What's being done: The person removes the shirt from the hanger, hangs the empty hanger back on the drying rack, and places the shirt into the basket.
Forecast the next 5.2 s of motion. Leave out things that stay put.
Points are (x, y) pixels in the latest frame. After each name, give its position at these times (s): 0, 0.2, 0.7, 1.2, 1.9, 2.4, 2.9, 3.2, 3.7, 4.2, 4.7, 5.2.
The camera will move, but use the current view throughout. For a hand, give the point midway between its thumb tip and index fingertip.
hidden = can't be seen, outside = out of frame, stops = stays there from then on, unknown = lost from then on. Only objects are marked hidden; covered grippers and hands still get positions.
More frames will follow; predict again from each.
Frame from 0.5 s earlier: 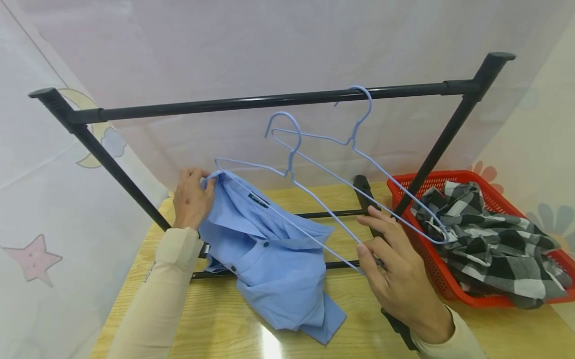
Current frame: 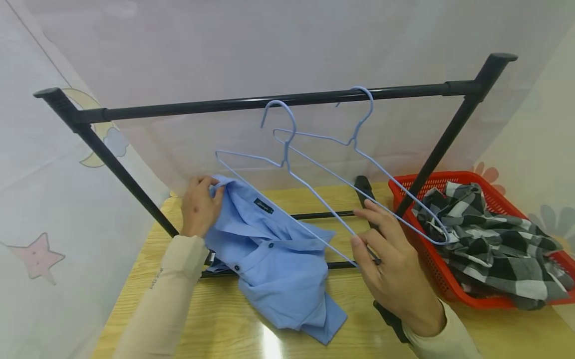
light blue button-up shirt: (272, 256) (273, 257) (275, 259) (276, 260) (277, 261) (277, 261) (277, 262) (277, 262) (274, 264) (279, 266) stops
light blue wire hanger: (285, 184) (282, 180) (278, 169) (277, 160) (270, 159) (266, 173) (274, 175) (267, 178) stops
left hand: (225, 185) (228, 190) (234, 203) (239, 207) (241, 210) (245, 211) (247, 212) (251, 213) (269, 222) (290, 236) (304, 246) (305, 248)
right hand: (360, 246) (357, 242) (353, 232) (349, 221) (336, 213) (330, 219) (339, 215) (340, 216) (325, 226) (313, 232) (305, 239) (311, 242)

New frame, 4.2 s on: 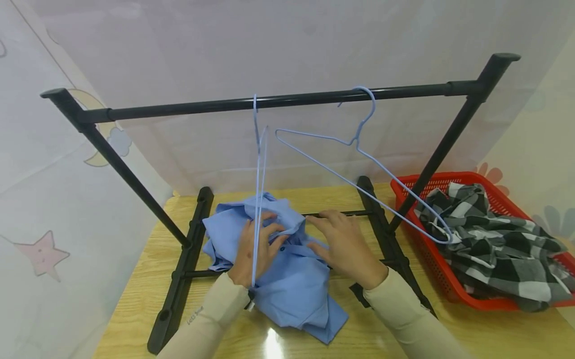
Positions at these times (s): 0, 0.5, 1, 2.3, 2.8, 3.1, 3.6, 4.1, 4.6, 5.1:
light blue button-up shirt: (280, 265) (280, 269) (282, 267) (286, 261) (288, 261) (290, 261) (295, 261) (305, 262) (319, 262) (330, 262)
left hand: (292, 235) (306, 246) (306, 247) (263, 242) (240, 235) (240, 251) (248, 252) (263, 256) (272, 262) (277, 265)
right hand: (315, 232) (306, 239) (312, 242) (349, 241) (362, 247) (367, 250) (378, 254) (400, 255) (437, 254) (458, 249)

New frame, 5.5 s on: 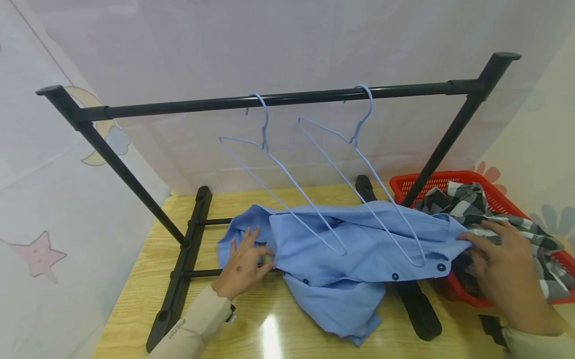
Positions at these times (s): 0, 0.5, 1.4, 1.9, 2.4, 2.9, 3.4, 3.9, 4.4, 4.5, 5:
light blue button-up shirt: (343, 259) (361, 257) (370, 260) (370, 261) (371, 263) (372, 263) (374, 263) (377, 263) (381, 266) (384, 266) (393, 267)
left hand: (280, 262) (276, 256) (297, 254) (306, 261) (318, 256) (331, 258) (344, 262) (351, 269) (347, 265) (343, 263) (322, 254)
right hand: (480, 242) (510, 240) (514, 252) (507, 254) (450, 248) (390, 260) (362, 260) (361, 265) (385, 258) (393, 256) (424, 251)

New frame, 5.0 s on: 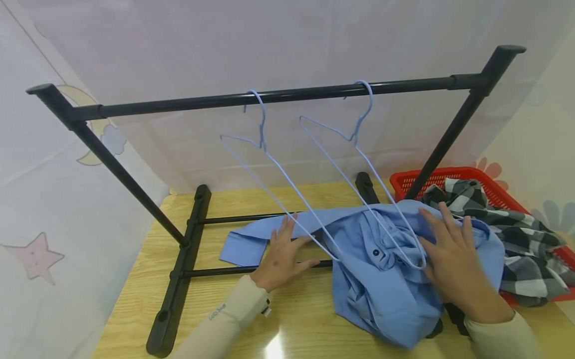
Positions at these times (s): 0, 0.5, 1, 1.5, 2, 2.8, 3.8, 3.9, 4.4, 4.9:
light blue button-up shirt: (394, 265) (403, 267) (424, 258) (445, 253) (440, 254) (442, 256) (438, 259) (438, 259) (445, 260) (444, 260)
left hand: (322, 253) (314, 248) (311, 247) (310, 247) (308, 247) (299, 232) (347, 255) (351, 255) (371, 258) (387, 262)
right hand: (426, 249) (456, 240) (504, 229) (543, 213) (532, 219) (542, 224) (501, 218) (485, 225) (410, 257) (391, 259)

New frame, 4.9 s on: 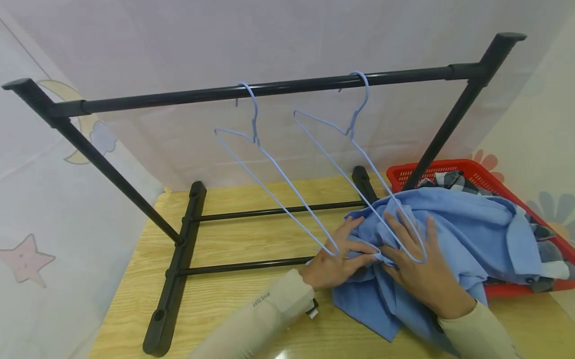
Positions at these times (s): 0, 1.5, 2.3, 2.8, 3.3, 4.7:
light blue button-up shirt: (442, 254) hidden hidden (470, 247) (468, 247) (474, 236)
left hand: (384, 258) (345, 258) (353, 291) (348, 294) (353, 288) (382, 271)

